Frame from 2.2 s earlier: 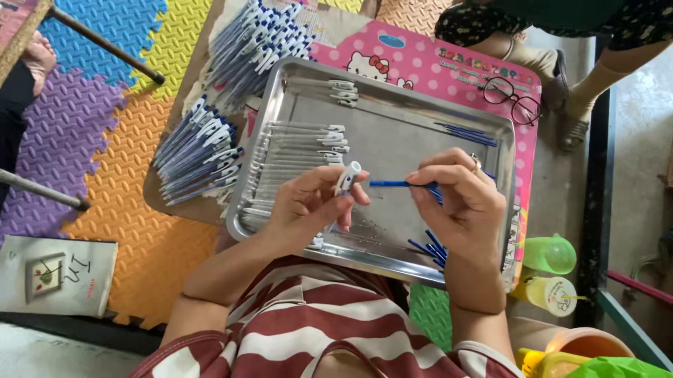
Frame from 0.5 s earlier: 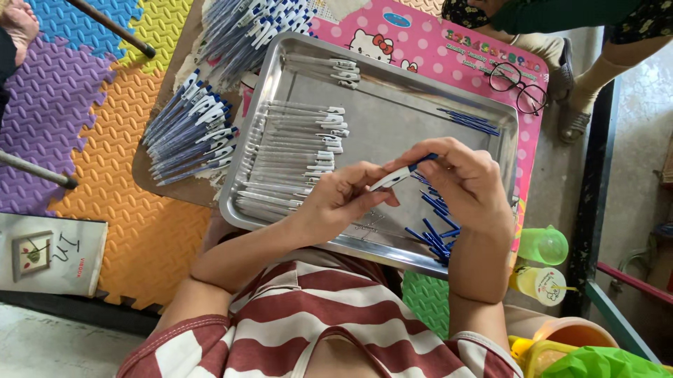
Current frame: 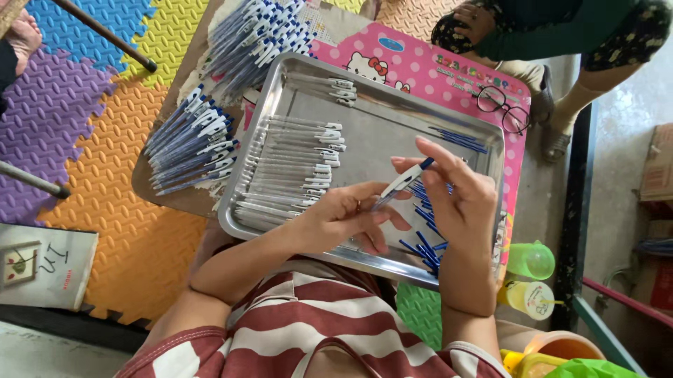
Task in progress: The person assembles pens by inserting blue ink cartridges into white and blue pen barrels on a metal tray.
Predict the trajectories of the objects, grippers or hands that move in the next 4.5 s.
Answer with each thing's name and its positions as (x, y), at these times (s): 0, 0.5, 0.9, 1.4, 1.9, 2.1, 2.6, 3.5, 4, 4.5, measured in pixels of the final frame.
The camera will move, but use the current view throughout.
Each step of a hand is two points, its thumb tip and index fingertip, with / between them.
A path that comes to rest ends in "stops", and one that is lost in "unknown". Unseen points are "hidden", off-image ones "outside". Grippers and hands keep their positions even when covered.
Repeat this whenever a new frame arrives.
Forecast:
clear pen barrel with white clip: (391, 192) (394, 195) (402, 197) (400, 198) (398, 188) (396, 186) (378, 193) (368, 184) hidden hidden
left hand: (385, 218)/(406, 195) (389, 223)/(412, 193) (393, 226)/(417, 200) (394, 224)/(418, 198) (388, 205)/(402, 198) (384, 203)/(398, 193) (372, 202)/(385, 196) (352, 200)/(367, 188) (209, 146)/(204, 125) (256, 149)/(252, 108)
right hand: (424, 172)/(414, 137) (422, 186)/(415, 143) (441, 173)/(430, 161) (438, 186)/(419, 160) (374, 192)/(386, 150) (372, 192)/(384, 146) (415, 159)/(376, 183) (382, 196)/(393, 140) (406, 171)/(401, 135) (498, 157)/(518, 129)

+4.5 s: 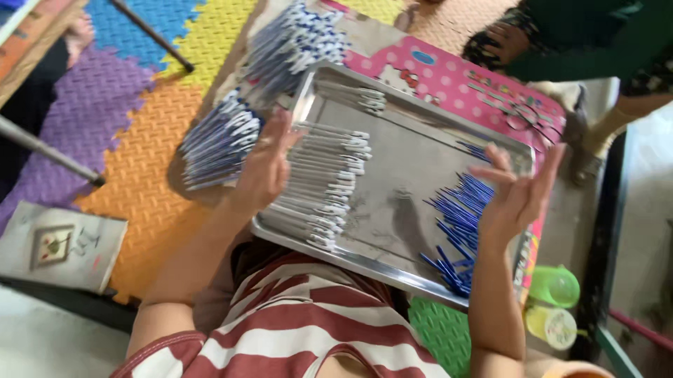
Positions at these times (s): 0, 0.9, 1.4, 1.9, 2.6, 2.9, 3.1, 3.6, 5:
clear pen barrel with white clip: hidden (350, 109) (393, 144) (400, 153) (379, 197) (380, 193) (395, 176) (394, 159) hidden
thin blue ink cartridge: hidden (479, 156) (488, 155) (505, 181) (426, 221) (401, 226) (453, 191) (458, 172) (455, 170)
left hand: (287, 155)/(287, 116) (351, 124)/(361, 115) (403, 156)/(417, 143) (407, 162)/(415, 149) (389, 202)/(393, 193) (385, 197)/(388, 193) (404, 181)/(403, 177) (412, 169)/(414, 161) (404, 300)/(435, 313)
right hand: (529, 181)/(554, 156) (482, 163)/(488, 155) (489, 171)/(491, 156) (492, 179)/(478, 176) (419, 234)/(411, 231) (403, 227)/(396, 224) (443, 195)/(442, 197) (470, 179)/(470, 171) (470, 170)/(467, 166)

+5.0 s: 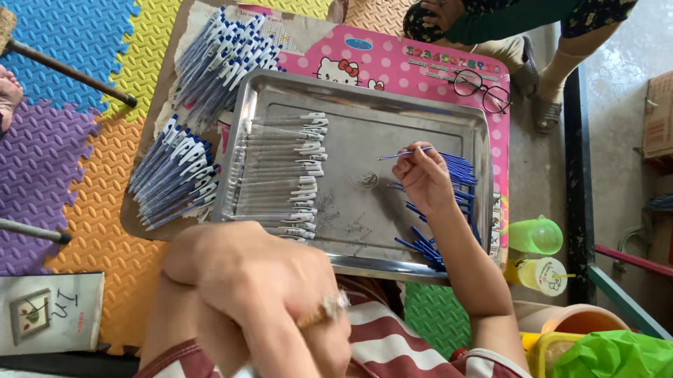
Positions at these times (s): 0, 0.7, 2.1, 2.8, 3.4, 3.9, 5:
clear pen barrel with white clip: hidden (357, 165) (352, 149) (356, 152) (356, 146) (357, 151) (363, 165)
thin blue ink cartridge: (406, 153) (421, 151) hidden hidden hidden hidden hidden
left hand: (344, 314)/(378, 319) (370, 172)/(372, 153) (356, 154)/(361, 139) (360, 156)/(364, 145) (359, 153)/(363, 137) (359, 158)/(364, 142) (369, 171)/(376, 154)
right hand: (420, 151)/(416, 147) (436, 149)/(432, 147) (439, 186)/(443, 178) (398, 188)/(401, 184) (447, 252)/(446, 236) (424, 254)/(429, 244) (417, 159)/(414, 153)

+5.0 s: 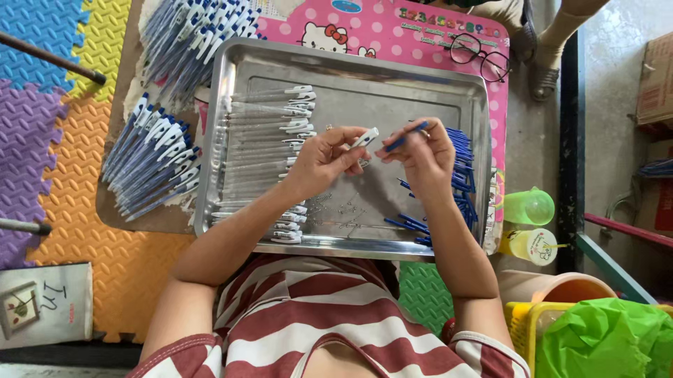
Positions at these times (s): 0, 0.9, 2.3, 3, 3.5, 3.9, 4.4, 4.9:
clear pen barrel with white clip: (355, 145) (344, 144) (363, 161) (371, 151) (374, 155) (373, 161) (373, 162) (377, 171)
blue pen plunger: (406, 136) (383, 151) (405, 135) (401, 127) (401, 133) (402, 139) (401, 141) (408, 149)
left hand: (362, 151)/(369, 133) (359, 146)/(358, 139) (372, 166)/(380, 153) (371, 167)/(383, 154) (376, 173)/(389, 160) (376, 177)/(391, 165) (375, 176)/(389, 166) (379, 188)/(394, 177)
right hand: (412, 137)/(410, 130) (380, 153)/(380, 144) (417, 131)/(407, 127) (405, 136)/(404, 111) (411, 134)/(397, 124) (404, 135)/(395, 134) (401, 134)/(393, 134) (415, 141)/(403, 145)

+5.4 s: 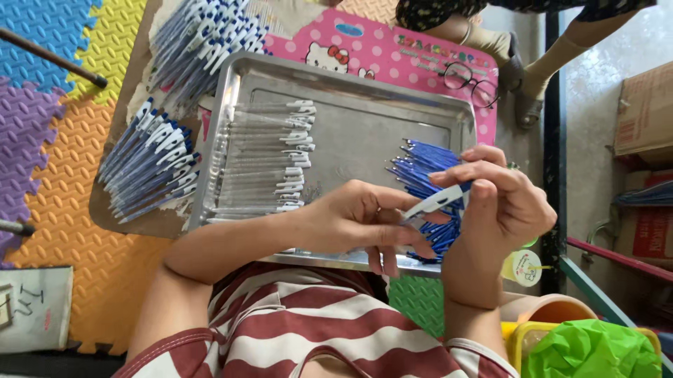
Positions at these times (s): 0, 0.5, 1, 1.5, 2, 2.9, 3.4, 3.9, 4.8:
clear pen barrel with white clip: (415, 212) (422, 207) (415, 201) (419, 194) (417, 193) (417, 187) hidden hidden hidden
left hand: (409, 239)/(443, 222) (417, 233)/(442, 219) (411, 231)/(442, 205) (410, 206)/(429, 183) (408, 201)/(423, 188) (404, 194)/(417, 185) (135, 143)/(127, 130) (174, 158)/(154, 129) (320, 202)/(317, 189)
right hand: (484, 182)/(460, 174) (492, 184)/(472, 174) (445, 204)/(449, 168) (392, 188)/(446, 133) (498, 183)/(410, 185) (392, 190)/(427, 139) (507, 207)/(463, 142) (585, 206)/(540, 216) (404, 190)/(407, 185)

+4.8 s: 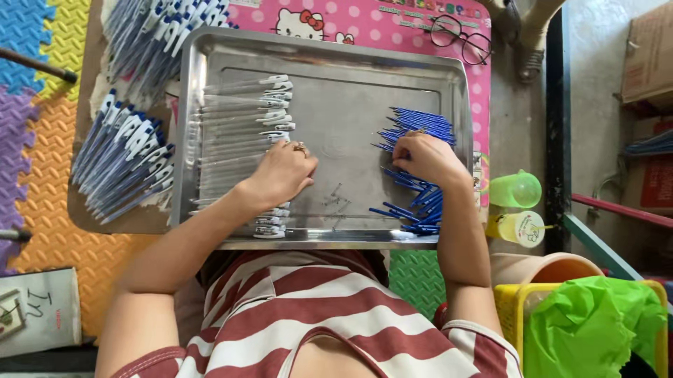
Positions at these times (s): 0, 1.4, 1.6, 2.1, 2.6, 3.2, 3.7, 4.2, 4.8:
thin blue ink cartridge: (404, 154) (421, 150) (403, 127) (392, 147) (381, 154) (362, 134) (401, 107) (397, 112) (384, 117)
small metal spring: hidden hidden (346, 136) (348, 141) (352, 144) (338, 137) (390, 105) (377, 112) (358, 120)
clear pen barrel with white clip: hidden hidden hidden hidden hidden hidden hidden (258, 110) (313, 128)
left hand: (310, 185)/(306, 173) (341, 136)/(345, 127) (340, 134)/(342, 124) (337, 134)/(338, 124) (349, 143)/(341, 131) (349, 141)/(338, 125) (282, 128)/(276, 118) (278, 113)/(278, 110) (322, 131)/(328, 122)
right hand: (396, 165)/(399, 160) (403, 145)/(393, 124) (400, 128)/(383, 122) (368, 148)/(374, 145) (355, 152)/(359, 144) (379, 132)/(366, 129) (421, 109)/(410, 105) (414, 114)/(405, 106) (398, 118)/(392, 112)

